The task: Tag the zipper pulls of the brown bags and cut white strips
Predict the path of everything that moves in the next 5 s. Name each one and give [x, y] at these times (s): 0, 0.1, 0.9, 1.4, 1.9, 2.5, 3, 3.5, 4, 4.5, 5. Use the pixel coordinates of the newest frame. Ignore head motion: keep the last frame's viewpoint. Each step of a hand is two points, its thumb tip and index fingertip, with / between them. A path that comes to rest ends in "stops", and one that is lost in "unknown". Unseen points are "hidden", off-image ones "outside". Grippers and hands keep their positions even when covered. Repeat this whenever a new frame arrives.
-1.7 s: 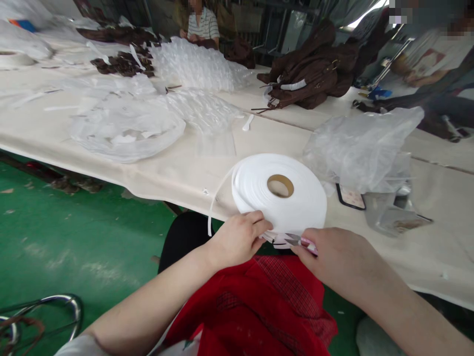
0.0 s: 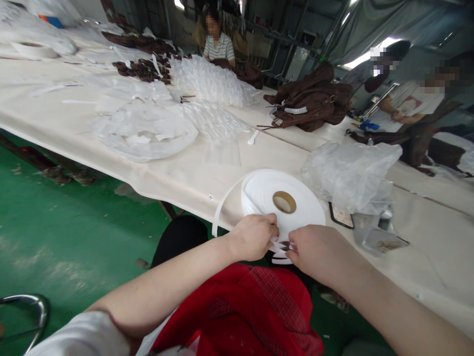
pink-handled thread snips: [289, 246] [286, 246] [282, 238] [284, 238] [289, 238] [282, 241] [291, 244] [290, 241] [280, 236] [281, 236] [286, 237]
left hand: [271, 242]/[274, 242] [271, 242]/[273, 241] [274, 237]/[271, 239] [272, 235]/[272, 236] [272, 236]/[274, 235] [273, 235]/[274, 232] [272, 233]/[270, 234] [270, 233]/[275, 233] stops
right hand: [292, 248]/[298, 253] [291, 247]/[296, 252] [284, 239]/[288, 240] [285, 237]/[292, 241] [290, 240]/[301, 244] [281, 242]/[291, 246] [292, 247]/[300, 251] [292, 242]/[298, 246] [284, 238]/[288, 237] [282, 237]/[288, 238] [285, 239]/[294, 242]

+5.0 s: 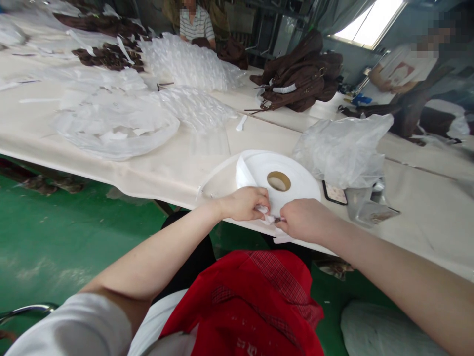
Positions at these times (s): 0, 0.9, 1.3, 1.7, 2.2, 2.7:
pink-handled thread snips: [280, 220] [274, 226] [291, 226] [277, 226] [268, 223] [299, 204]
bundle of white strips: [243, 174] [243, 173] [243, 173] [244, 174] [244, 174] [242, 160]
left hand: [263, 218]/[269, 216] [264, 217]/[266, 215] [257, 219]/[263, 220] [256, 220]/[261, 222] [257, 220]/[261, 221] [264, 200]/[260, 198]
right hand: [279, 222]/[289, 224] [278, 228]/[283, 230] [290, 229]/[301, 234] [278, 228]/[286, 233] [272, 225]/[279, 227] [286, 209]/[291, 221]

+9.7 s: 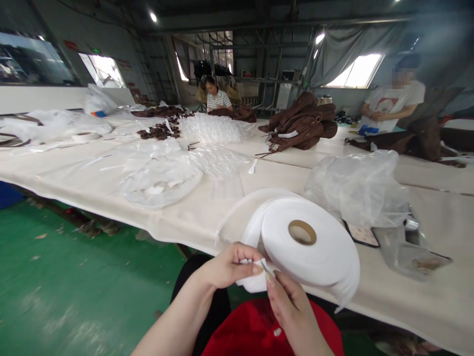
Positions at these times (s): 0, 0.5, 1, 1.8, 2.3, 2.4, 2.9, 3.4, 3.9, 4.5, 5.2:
pink-handled thread snips: [269, 273] [264, 283] [275, 281] [294, 279] [282, 275] [282, 275] [278, 276] [277, 276] [278, 277] [275, 275] [285, 278]
left hand: [263, 272]/[265, 277] [259, 283]/[258, 285] [259, 268]/[259, 270] [276, 269]/[275, 274] [268, 258]/[267, 265] [268, 258]/[266, 265] [270, 265]/[267, 272] [270, 267]/[268, 277] [273, 270]/[272, 279] [273, 274]/[279, 281] [266, 272]/[265, 279]
right hand: [267, 278]/[266, 297] [264, 286]/[269, 313] unknown

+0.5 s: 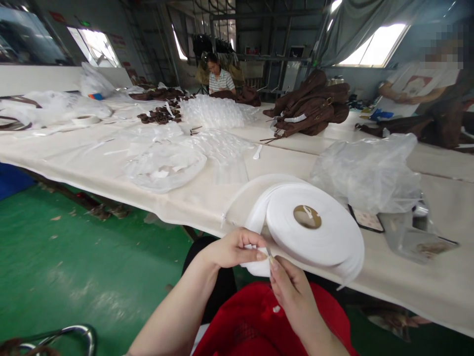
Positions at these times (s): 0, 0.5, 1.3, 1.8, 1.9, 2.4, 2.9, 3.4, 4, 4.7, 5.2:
pink-handled thread snips: [272, 259] [283, 258] [301, 257] [290, 253] [289, 253] [286, 254] [284, 254] [285, 255] [282, 253] [292, 255] [283, 259]
bundle of white strips: [260, 204] [261, 201] [267, 198] stops
left hand: [268, 259]/[266, 261] [267, 246]/[266, 248] [284, 247]/[283, 252] [277, 237]/[274, 244] [276, 236]/[273, 244] [278, 243]/[274, 250] [279, 245]/[275, 254] [281, 248]/[279, 256] [282, 252]/[287, 258] [274, 249]/[273, 256] [272, 250]/[269, 253]

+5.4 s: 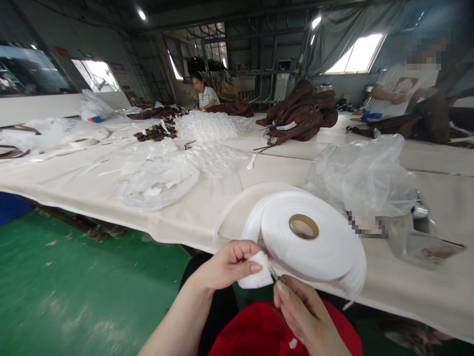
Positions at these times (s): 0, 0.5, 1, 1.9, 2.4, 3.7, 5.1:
pink-handled thread snips: [276, 278] [274, 278] [274, 278] [273, 276] [272, 276] [430, 305] hidden
bundle of white strips: [255, 213] [255, 213] [255, 213] [255, 213] [255, 212] [277, 219] [277, 219]
left hand: [262, 268]/[261, 266] [264, 271]/[262, 271] [263, 271]/[263, 269] [266, 276]/[268, 278] [266, 283]/[267, 283] [298, 310]/[309, 311] [232, 198]/[221, 195]
right hand: [280, 283]/[281, 310] [278, 282]/[277, 309] [278, 280]/[281, 309] [273, 280]/[282, 305] [273, 281]/[282, 309] [427, 307]/[427, 339] unknown

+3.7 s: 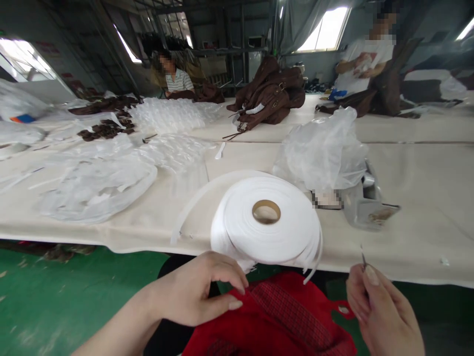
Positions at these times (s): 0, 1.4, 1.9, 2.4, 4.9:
pink-handled thread snips: [366, 268] hidden hidden [438, 244] [438, 244]
bundle of white strips: [221, 211] [221, 211] [219, 199] [217, 194] hidden
left hand: [241, 305]/[252, 304] [187, 195]/[179, 192] [225, 214]/[209, 199] [236, 243]/[213, 206] unknown

